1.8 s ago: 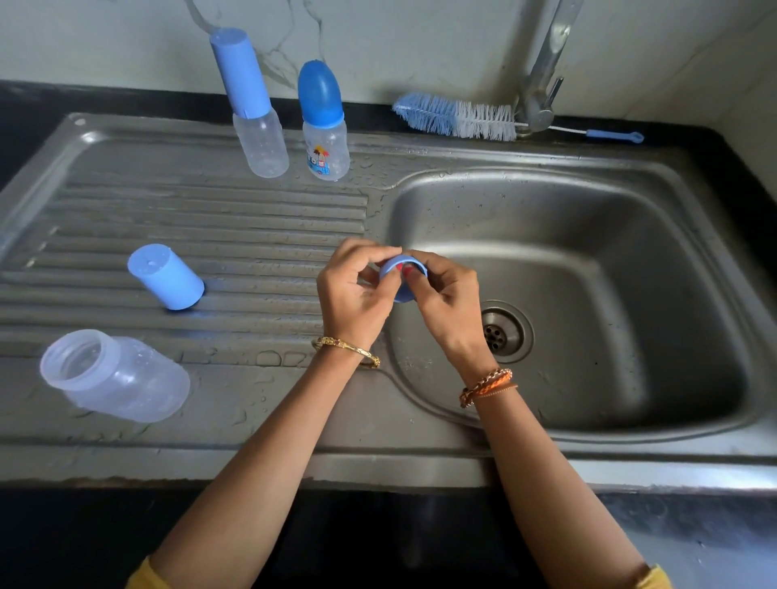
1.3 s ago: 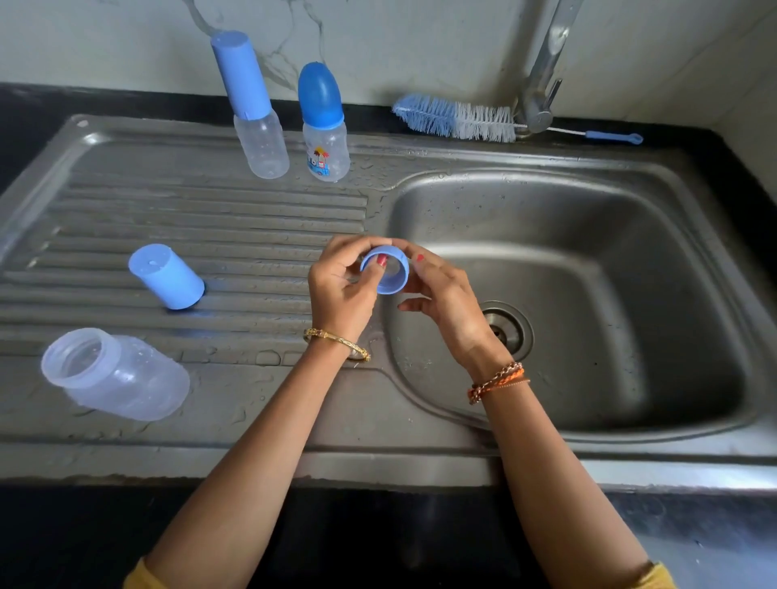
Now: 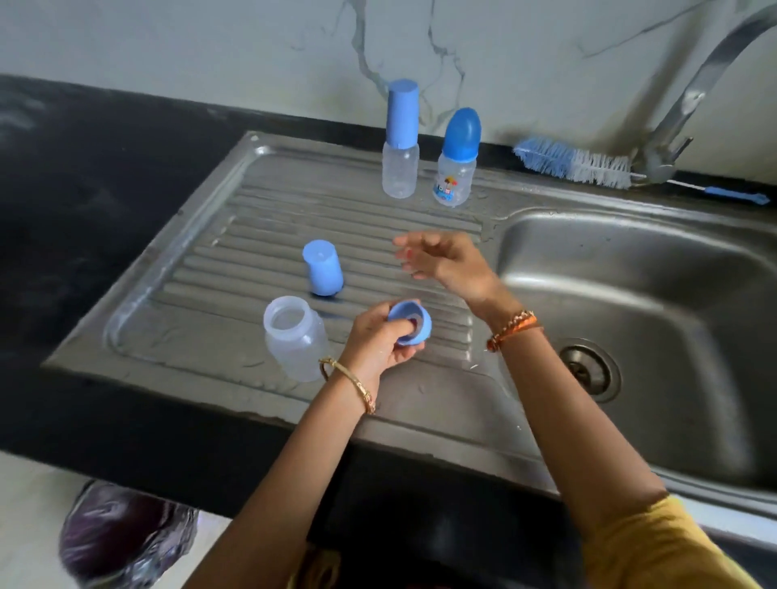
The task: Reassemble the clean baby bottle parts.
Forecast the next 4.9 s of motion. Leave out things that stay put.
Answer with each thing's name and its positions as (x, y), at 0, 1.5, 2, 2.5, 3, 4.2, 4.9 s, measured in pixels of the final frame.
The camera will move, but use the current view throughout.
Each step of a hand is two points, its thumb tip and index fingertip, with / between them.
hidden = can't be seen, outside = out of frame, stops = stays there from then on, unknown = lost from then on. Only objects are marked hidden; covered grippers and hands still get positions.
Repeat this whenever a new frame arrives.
blue screw ring with clear nipple: (409, 323) (298, 300) (395, 285) (494, 259) (491, 230) (504, 248) (487, 264)
clear plastic baby bottle body: (297, 340) (303, 339) (377, 297) (454, 281) (454, 262) (467, 290) (451, 303)
left hand: (415, 323)/(425, 307) (330, 378)/(318, 331) (396, 331)/(391, 272) (468, 316)/(466, 262) (482, 299)/(466, 248) (499, 319)/(489, 277) (481, 325)/(471, 283)
right hand: (405, 254)/(394, 239) (254, 326)/(286, 281) (370, 302)/(387, 250) (464, 293)/(481, 229) (464, 255)/(489, 209) (461, 240)/(485, 190) (437, 255)/(446, 236)

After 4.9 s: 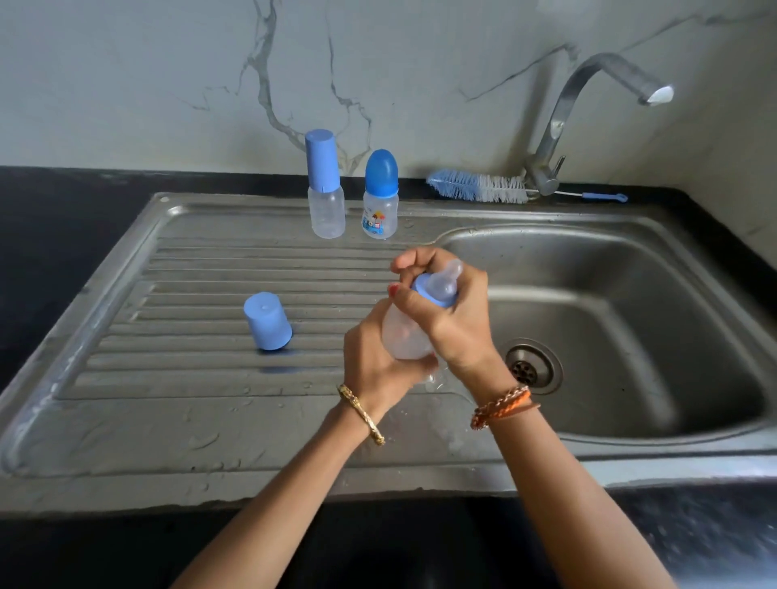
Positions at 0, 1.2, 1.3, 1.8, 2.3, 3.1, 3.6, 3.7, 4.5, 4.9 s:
blue screw ring with clear nipple: (437, 287) (261, 283) (297, 273) (422, 263) (440, 294) (455, 320) (473, 323) (474, 319) (445, 264) (398, 246)
clear plastic baby bottle body: (408, 329) (267, 330) (301, 319) (405, 305) (399, 316) (415, 330) (434, 325) (435, 321) (413, 294) (373, 283)
light blue cylindrical bottle cap: (268, 321) (345, 304) (394, 302) (505, 319) (510, 286) (491, 312) (508, 319) (508, 316) (473, 239) (419, 213)
left hand: (440, 344)/(422, 306) (310, 337)/(268, 318) (342, 331)/(305, 310) (437, 327)/(409, 300) (414, 336)/(393, 286) (421, 354)/(415, 304) (421, 343)/(428, 306) (421, 337)/(428, 301) (446, 324)/(417, 286) (402, 308)/(385, 269)
right hand: (389, 286)/(394, 267) (324, 311)/(338, 273) (372, 303)/(389, 273) (485, 327)/(507, 310) (523, 279)/(522, 274) (470, 318)/(488, 294) (481, 325)/(491, 301) (482, 318)/(492, 299) (455, 253)/(447, 243) (394, 256)/(390, 235)

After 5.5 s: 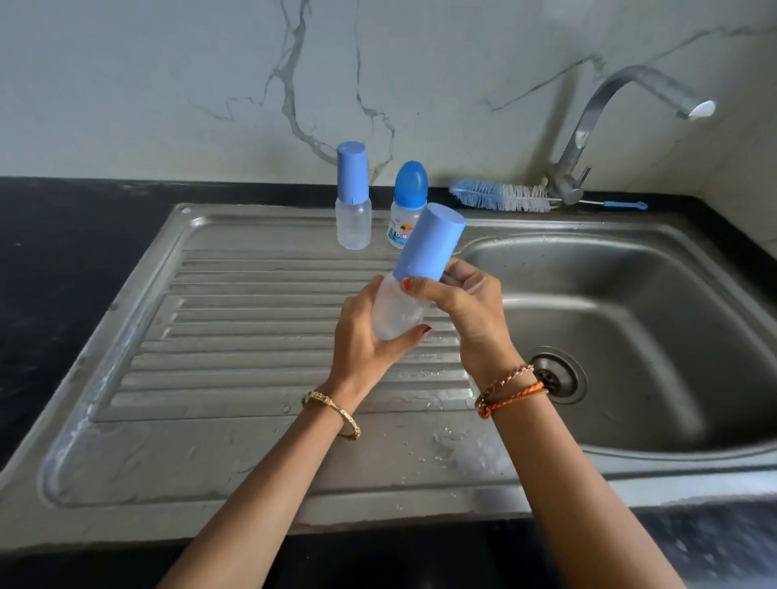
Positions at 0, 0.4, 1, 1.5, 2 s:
blue screw ring with clear nipple: (413, 278) (356, 243) (277, 205) (299, 199) (312, 198)
clear plastic baby bottle body: (397, 308) (348, 276) (286, 230) (299, 221) (312, 222)
light blue cylindrical bottle cap: (431, 240) (363, 203) (267, 172) (297, 171) (312, 171)
left hand: (435, 323)/(406, 286) (377, 287)/(354, 252) (289, 238)/(282, 215) (301, 226)/(295, 208) (315, 222)/(302, 203)
right hand: (400, 290)/(411, 266) (384, 261)/(379, 233) (290, 245)/(305, 218) (309, 233)/(311, 224) (338, 236)/(382, 213)

